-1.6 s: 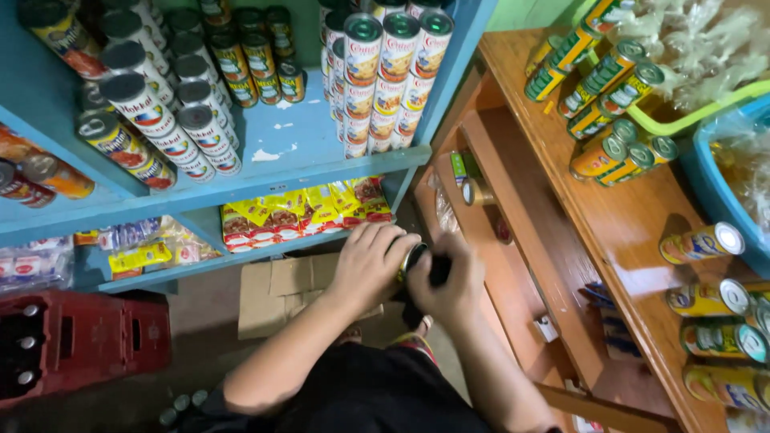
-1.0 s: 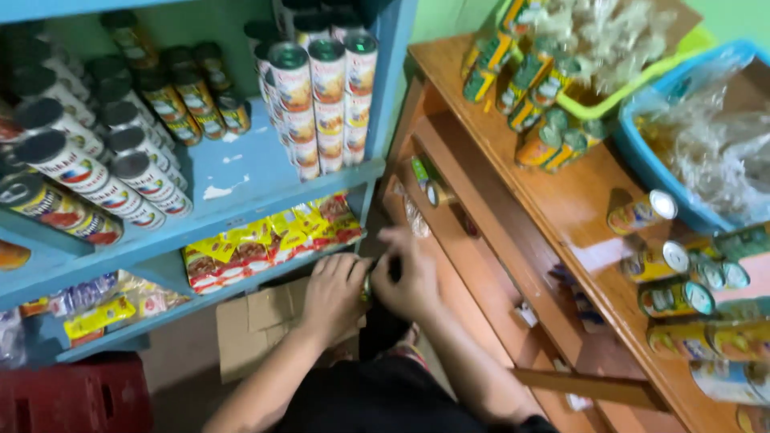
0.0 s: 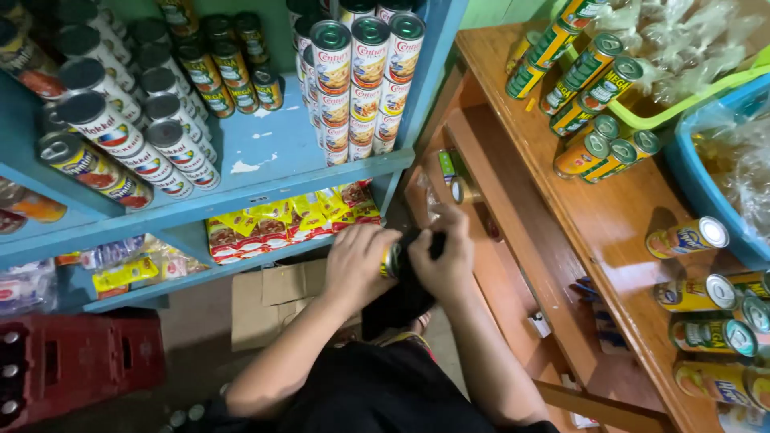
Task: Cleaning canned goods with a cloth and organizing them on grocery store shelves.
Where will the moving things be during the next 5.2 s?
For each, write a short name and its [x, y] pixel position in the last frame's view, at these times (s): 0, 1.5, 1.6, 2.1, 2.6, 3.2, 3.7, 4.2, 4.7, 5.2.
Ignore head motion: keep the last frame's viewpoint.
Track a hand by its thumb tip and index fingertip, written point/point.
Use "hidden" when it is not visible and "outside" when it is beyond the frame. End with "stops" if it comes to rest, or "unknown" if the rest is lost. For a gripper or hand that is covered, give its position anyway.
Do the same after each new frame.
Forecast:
yellow-green Mega sardines can: [387, 260] [360, 250] [363, 256] [375, 264] [384, 268] [380, 261] [374, 267] [368, 271] [372, 263] [364, 265]
black cloth: [403, 292] [377, 302] [385, 302] [390, 300] [400, 286] [401, 284] [421, 291] [415, 312] [394, 307] [394, 303]
left hand: [395, 263]/[396, 231] [369, 241]/[375, 234] [369, 242]/[376, 236] [373, 263]/[378, 238] [385, 276]/[388, 241] [393, 278]/[382, 236] [396, 283]/[378, 238] [383, 262]/[374, 244] [382, 256]/[386, 250] [370, 252]/[379, 243]
right hand: [425, 237]/[433, 215] [380, 264]/[390, 239] [391, 253]/[405, 223] [391, 260]/[395, 232] [406, 233]/[416, 217] [423, 225]/[432, 214] [461, 244]/[475, 219] [454, 274]/[472, 246] [397, 272]/[414, 244] [400, 261]/[417, 217]

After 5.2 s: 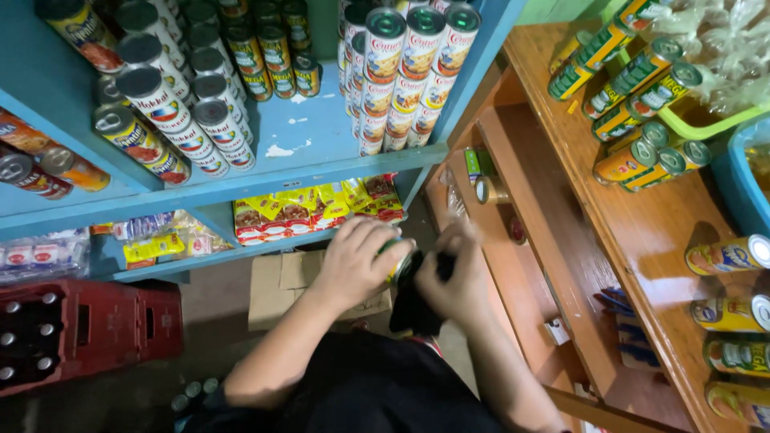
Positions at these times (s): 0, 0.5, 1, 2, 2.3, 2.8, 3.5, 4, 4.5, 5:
yellow-green Mega sardines can: [396, 259] [399, 257] [397, 246] [381, 260] [396, 272] [380, 258] [400, 257] [390, 255] [413, 271] [440, 263]
black cloth: [421, 298] [424, 296] [392, 305] [417, 279] [430, 268] [419, 273] [426, 278] [404, 289] [452, 269] [463, 291]
left hand: [403, 245]/[413, 238] [384, 209]/[406, 220] [381, 225]/[385, 219] [355, 221]/[384, 227] [377, 224]/[397, 241] [365, 205]/[378, 214] [399, 255]/[399, 224] [376, 236]/[386, 223] [406, 220]/[412, 231] [430, 218]/[461, 243]
right hand: [430, 257]/[452, 214] [450, 267]/[485, 248] [391, 276]/[396, 271] [405, 261]/[414, 251] [424, 239]/[430, 231] [404, 253]/[409, 245] [432, 243]/[448, 235] [398, 262]/[412, 244] [448, 235]/[459, 230] [501, 238]/[501, 233]

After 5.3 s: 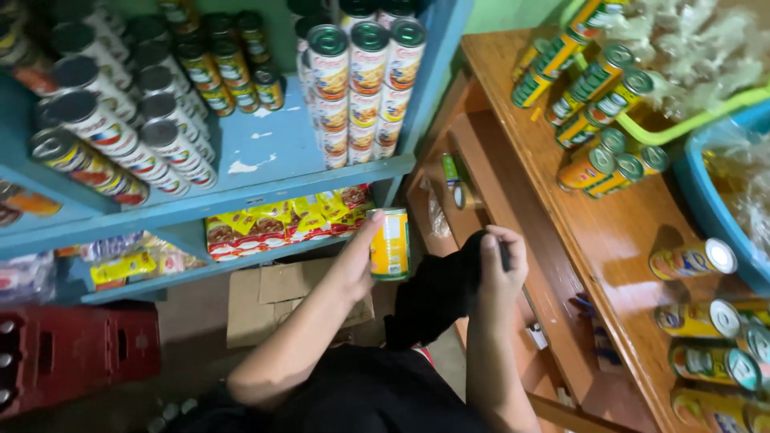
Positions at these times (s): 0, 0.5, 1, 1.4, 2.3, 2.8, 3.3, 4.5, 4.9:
yellow-green Mega sardines can: [390, 244] [379, 248] [370, 256] [377, 264] [384, 241] [384, 264] [366, 246] [385, 269] [392, 267]
black cloth: [438, 292] [392, 274] [384, 286] [400, 275] [397, 297] [424, 256] [387, 306] [413, 277] [413, 281]
left hand: [386, 209]/[393, 218] [369, 217]/[377, 211] [360, 222]/[370, 214] [370, 225]/[380, 217] [383, 239]/[382, 212] [371, 239]/[386, 218] [335, 212]/[372, 215] [393, 241]/[394, 215] [394, 243]/[388, 224]
right hand: [483, 239]/[487, 231] [377, 249]/[389, 237] [380, 243]/[389, 234] [393, 239]/[409, 224] [407, 262]/[422, 243] [425, 228]/[442, 206] [411, 266]/[422, 248] [414, 236]/[427, 229] [422, 237]/[432, 229]

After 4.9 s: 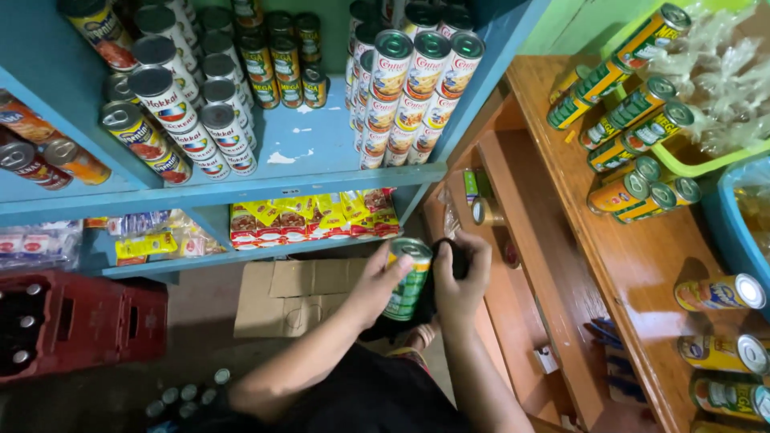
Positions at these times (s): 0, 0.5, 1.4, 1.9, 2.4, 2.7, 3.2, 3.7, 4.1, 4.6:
yellow-green Mega sardines can: [407, 279] [377, 250] [376, 255] [376, 242] [388, 255] [384, 253] [419, 236] [420, 253] [431, 257] [441, 263]
black cloth: [427, 295] [373, 299] [405, 285] [380, 286] [400, 294] [391, 300] [446, 279] [466, 298] [471, 303] [576, 281]
left hand: [413, 256]/[405, 236] [366, 241]/[378, 228] [349, 218]/[387, 227] [376, 237]/[383, 224] [380, 245]/[393, 227] [379, 234]/[379, 230] [389, 219]/[420, 226] [395, 234]/[412, 236] [406, 237]/[420, 239] [410, 241]/[434, 242]
right hand: [440, 252]/[451, 245] [372, 277]/[384, 261] [422, 236]/[436, 227] [374, 261]/[389, 242] [398, 270]/[423, 253] [389, 283]/[399, 266] [443, 265]/[457, 252] [451, 261]/[456, 253] [464, 279]/[463, 271] [694, 251]/[687, 249]

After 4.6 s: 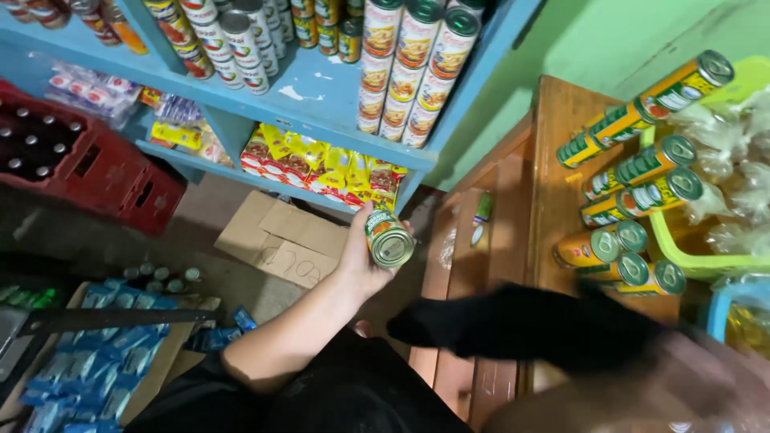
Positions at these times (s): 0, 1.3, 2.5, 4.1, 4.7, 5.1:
yellow-green Mega sardines can: [387, 238] [271, 99] outside hidden hidden hidden
black cloth: [529, 327] hidden hidden [571, 313] [559, 338] [603, 384]
yellow-green Mega sardines can: [616, 269] [616, 269] [616, 269] [616, 269] [621, 252] [672, 273]
left hand: [365, 204]/[391, 217] [270, 120]/[261, 87] [322, 18]/[337, 3] [464, 264]/[466, 242] [595, 255]/[627, 235] [646, 285]/[667, 208]
right hand: [666, 348]/[662, 344] [252, 124]/[277, 105] [337, 1]/outside [461, 336]/[489, 314] [535, 365]/[556, 360] [589, 405]/[578, 376]

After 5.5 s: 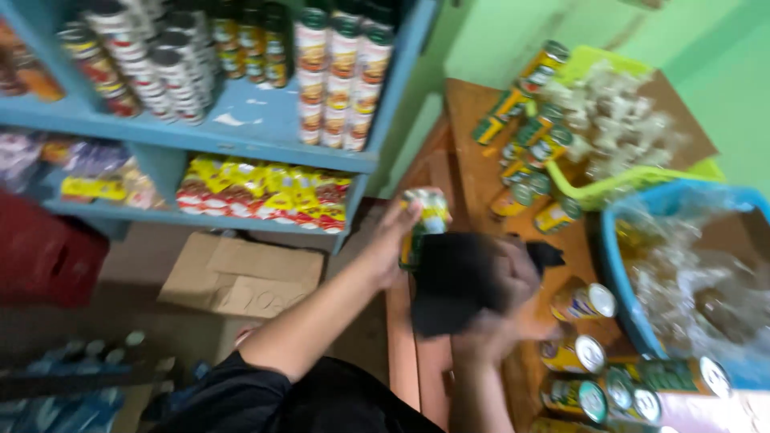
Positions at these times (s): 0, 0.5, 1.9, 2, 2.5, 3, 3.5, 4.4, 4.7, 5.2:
black cloth: [463, 279] [376, 270] [368, 341] [377, 330] [348, 280] [291, 201] [236, 190] [250, 197] [247, 203] [243, 209]
yellow-green Mega sardines can: [425, 226] [346, 281] [375, 283] [377, 293] [355, 243] [297, 193] [254, 155] [248, 156] [220, 140] [220, 156]
left hand: [418, 206]/[436, 195] [328, 239]/[354, 229] [376, 260]/[370, 250] [380, 263]/[374, 254] [353, 215]/[352, 214] [285, 147]/[307, 160] [224, 97]/[251, 121] [227, 127]/[238, 139] [190, 118]/[217, 118] [167, 125]/[215, 123]
right hand: [472, 288]/[472, 265] [370, 256]/[373, 242] [381, 296]/[393, 288] [397, 283]/[406, 280] [353, 256]/[361, 250] [314, 179]/[317, 176] [255, 188]/[262, 172] [263, 213]/[283, 192] [263, 214]/[291, 189] [307, 173]/[292, 171]

